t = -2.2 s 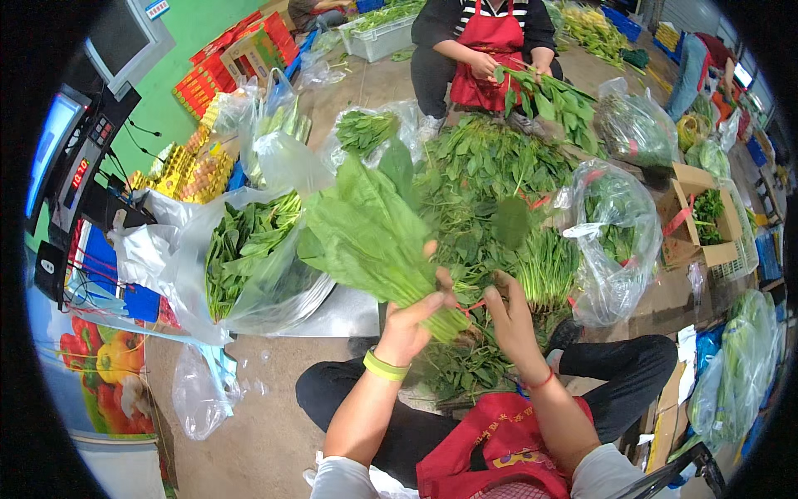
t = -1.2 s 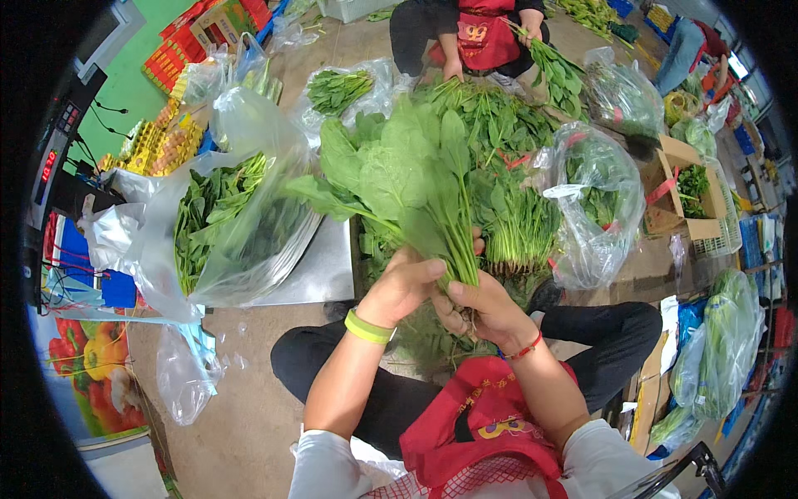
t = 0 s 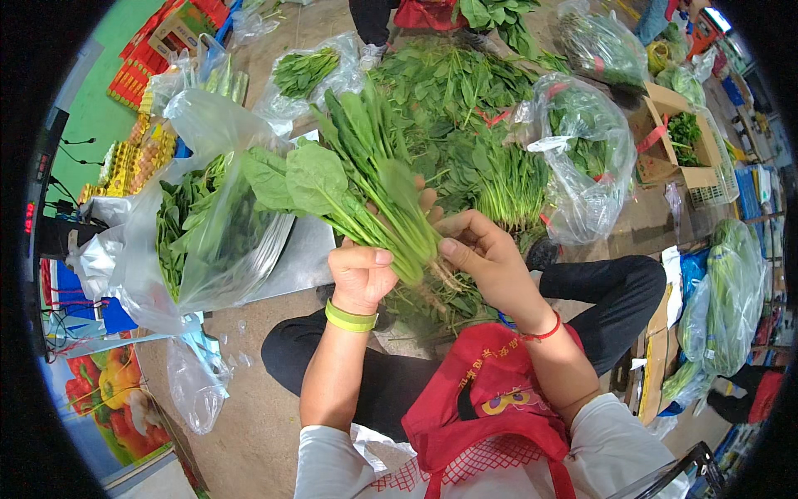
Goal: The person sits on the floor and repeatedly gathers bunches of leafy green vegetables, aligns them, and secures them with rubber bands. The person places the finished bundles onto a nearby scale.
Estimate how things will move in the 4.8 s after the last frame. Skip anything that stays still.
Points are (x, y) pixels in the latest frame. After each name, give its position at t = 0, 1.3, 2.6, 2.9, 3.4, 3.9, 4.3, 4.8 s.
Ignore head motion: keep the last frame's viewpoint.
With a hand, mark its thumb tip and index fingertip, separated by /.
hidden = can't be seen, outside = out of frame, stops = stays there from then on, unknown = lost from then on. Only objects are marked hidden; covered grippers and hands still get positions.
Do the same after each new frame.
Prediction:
bunch of spinach: (368, 200) (348, 198) (332, 190) (341, 185) (363, 169) (362, 177) (351, 189) (344, 199)
left hand: (384, 259)/(397, 171) (402, 230)/(395, 187) (398, 233)/(390, 187) (401, 262)/(397, 187) (387, 272)/(394, 172) (391, 264)/(385, 168) (412, 229)/(399, 179) (400, 214)/(391, 184)
right hand: (442, 246)/(439, 229) (477, 213)/(474, 215) (482, 224)/(478, 225) (458, 225)/(471, 193) (428, 258)/(424, 229) (437, 252)/(426, 231) (446, 244)/(443, 250) (511, 221)/(499, 226)

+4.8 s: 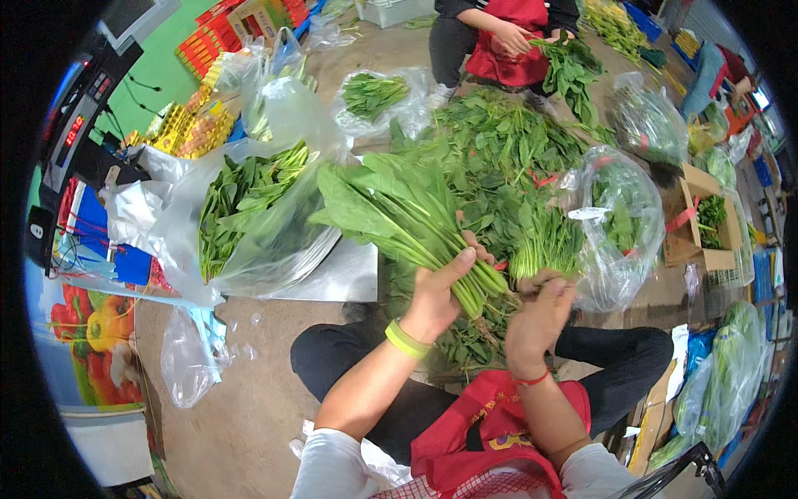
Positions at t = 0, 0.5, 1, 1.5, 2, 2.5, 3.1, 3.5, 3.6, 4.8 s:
bunch of spinach: (409, 225) (436, 204) (496, 223) (485, 224) (480, 207) (267, 153) (263, 207) hidden hidden hidden
large clear plastic bag of spinach: (252, 212) (252, 212) (252, 212) (252, 212) (252, 212) (243, 243) (264, 222) (267, 205) stops
left hand: (473, 251)/(465, 222) (472, 269)/(458, 245) (471, 288)/(442, 228) (443, 293)/(416, 237) (343, 275)/(286, 253) (138, 275)/(144, 267) (147, 272)/(146, 262) (447, 262)/(449, 232) (482, 259)/(490, 238) (479, 242)/(484, 227)
right hand: (558, 276)/(546, 279) (467, 278)/(482, 236) (462, 266)/(461, 244) (444, 268)/(437, 241) (439, 228)/(427, 209) (206, 166)/(219, 176) (419, 339)/(415, 325) (531, 314)/(535, 314) (522, 303)/(536, 296) (532, 262)/(537, 273)

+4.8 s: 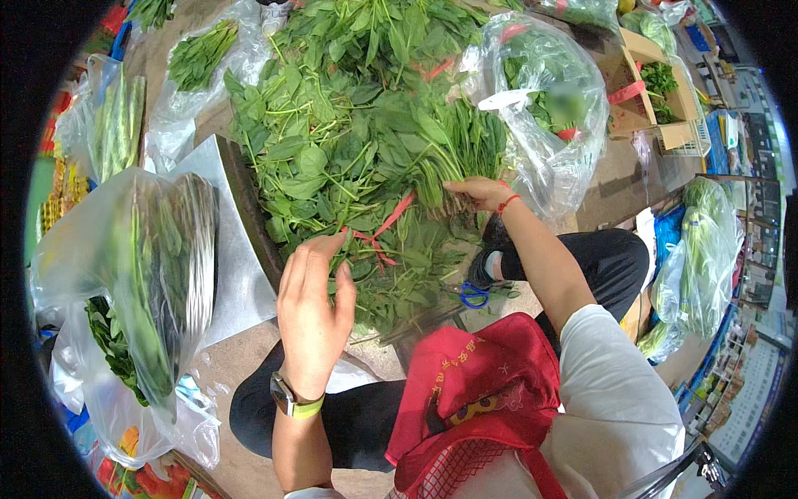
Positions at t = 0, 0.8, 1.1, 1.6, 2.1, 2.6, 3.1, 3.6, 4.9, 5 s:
bunch of spinach: (436, 156) (442, 150) (442, 148) (443, 144) (442, 138) (439, 129) (479, 128) (458, 114) (195, 353) (181, 372)
left hand: (339, 267)/(338, 240) (343, 269)/(340, 242) (347, 271)/(343, 243) (340, 279)/(333, 256) (348, 279)/(342, 254) (350, 280)/(345, 253) (393, 282)/(387, 242) (459, 301)/(441, 233) (242, 399)/(190, 297) (228, 413)/(162, 311)
right hand: (444, 186)/(455, 196) (435, 203)/(449, 201) (440, 193)/(463, 179) (435, 188)/(447, 197) (441, 182)/(449, 189) (442, 179)/(469, 160) (484, 177)/(498, 155) (487, 221)/(507, 180) (400, 332)/(394, 309) (380, 289)/(377, 257)

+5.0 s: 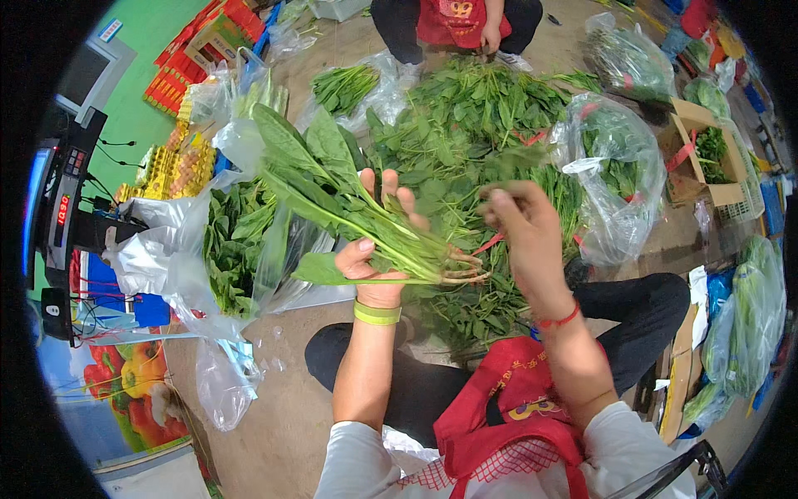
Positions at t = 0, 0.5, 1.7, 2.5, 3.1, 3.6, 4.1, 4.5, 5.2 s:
bunch of spinach: (355, 210) (336, 207) (373, 207) (400, 194) (376, 195) (385, 203) (424, 191) (458, 193) (420, 204)
left hand: (370, 250)/(366, 173) (367, 259)/(365, 178) (414, 216)/(422, 191) (400, 208)/(444, 181) (406, 205)/(434, 196) (403, 201)/(424, 192) (485, 242)/(474, 212) (460, 243)/(442, 235) (462, 239)/(467, 207)
right hand: (496, 192)/(494, 186) (442, 253)/(443, 241) (467, 255)/(469, 244) (480, 237)/(477, 233) (445, 248)/(453, 233) (547, 228)/(545, 218) (456, 271)/(481, 215) (466, 264)/(460, 243) (480, 261)/(490, 255)

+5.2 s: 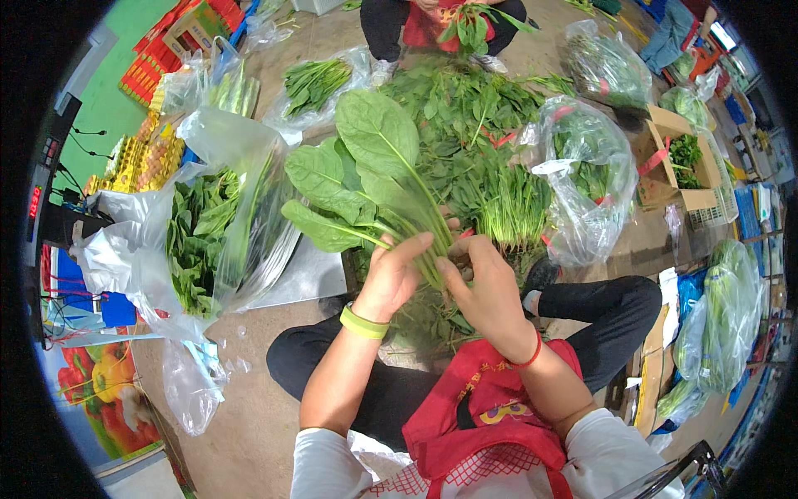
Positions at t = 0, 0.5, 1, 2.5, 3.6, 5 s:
bunch of spinach: (387, 200) (375, 206) (357, 202) (378, 199) (445, 180) (418, 196)
left hand: (429, 237)/(436, 205) (420, 227)/(420, 206) (421, 232)/(416, 203) (412, 232)/(413, 203) (402, 244)/(416, 204) (438, 273)/(440, 220)
right hand: (448, 261)/(458, 255) (492, 272)/(492, 267) (481, 216)/(500, 184) (472, 236)/(484, 216) (475, 254)/(483, 225) (552, 217)/(540, 191)

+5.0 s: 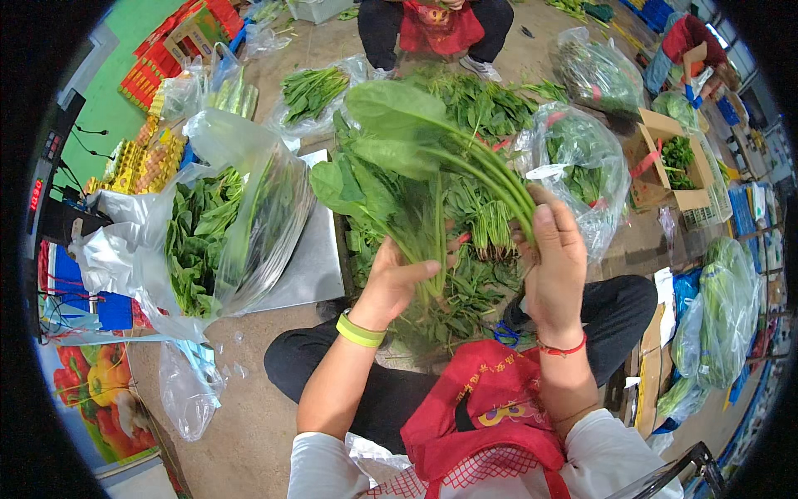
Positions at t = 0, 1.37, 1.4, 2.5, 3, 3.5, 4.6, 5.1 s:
bunch of spinach: (418, 193) (381, 189) (383, 188) (423, 230) (384, 231) (339, 226) (360, 217) (354, 208)
left hand: (437, 268)/(438, 217) (426, 257)/(427, 220) (424, 255)/(426, 220) (441, 260)/(442, 244) (430, 240)/(419, 222) (402, 237)/(366, 219) (412, 230)/(396, 214) (421, 263)/(415, 237)
right hand: (546, 210)/(533, 187) (438, 280)/(449, 239) (437, 276)/(450, 232) (475, 266)/(466, 255) (489, 245)/(480, 252) (426, 269)/(434, 249) (447, 261)/(450, 251) (453, 236)/(467, 201)

